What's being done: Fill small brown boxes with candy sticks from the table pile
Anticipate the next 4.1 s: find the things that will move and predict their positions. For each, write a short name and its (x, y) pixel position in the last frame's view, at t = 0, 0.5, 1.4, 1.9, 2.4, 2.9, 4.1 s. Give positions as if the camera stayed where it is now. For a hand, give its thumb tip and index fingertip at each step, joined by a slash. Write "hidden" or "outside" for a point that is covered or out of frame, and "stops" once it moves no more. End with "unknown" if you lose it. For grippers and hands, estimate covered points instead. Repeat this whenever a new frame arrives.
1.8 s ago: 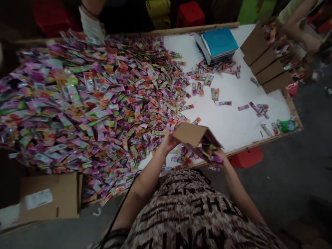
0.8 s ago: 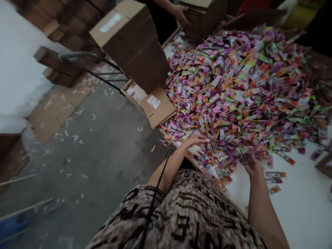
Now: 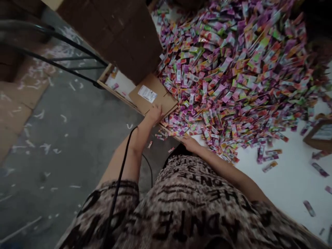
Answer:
small brown cardboard box: (151, 98) (173, 113) (234, 153) (235, 153) (228, 151) (223, 151) (207, 139)
right hand: (182, 145)/(177, 141) (220, 136)/(217, 130) (268, 152)/(267, 150) (242, 159)/(249, 151) (237, 158)/(240, 151) (226, 157)/(227, 159) (274, 146)/(269, 146)

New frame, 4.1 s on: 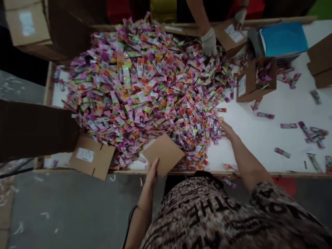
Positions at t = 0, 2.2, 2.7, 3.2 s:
small brown cardboard box: (163, 154) (164, 160) (166, 154) (169, 151)
left hand: (158, 158)/(155, 155) (167, 156)/(170, 152) (158, 143)/(160, 136) (153, 142)/(159, 144)
right hand: (217, 123)/(219, 123) (195, 155)/(195, 147) (201, 161)/(201, 157) (172, 150)/(172, 147)

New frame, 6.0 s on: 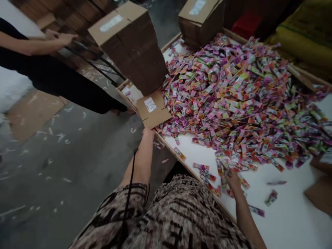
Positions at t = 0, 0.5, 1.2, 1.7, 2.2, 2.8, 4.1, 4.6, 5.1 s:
small brown cardboard box: hidden (143, 105) (212, 175) (222, 184) (222, 179) (225, 196) hidden (212, 143) (222, 158)
right hand: (227, 175)/(228, 169) (207, 160)/(209, 153) (226, 178)/(234, 175) (231, 185)/(232, 179) unknown

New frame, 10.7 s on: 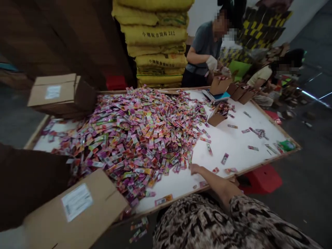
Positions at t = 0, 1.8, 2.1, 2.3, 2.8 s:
small brown cardboard box: hidden (195, 172) (197, 164) (197, 167) (202, 178)

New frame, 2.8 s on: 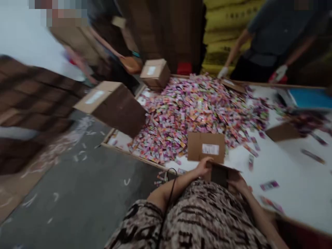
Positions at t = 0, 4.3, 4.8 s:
small brown cardboard box: (222, 176) hidden (204, 145)
right hand: (226, 176)/(231, 168) (212, 148)/(205, 136) (240, 153)/(257, 159)

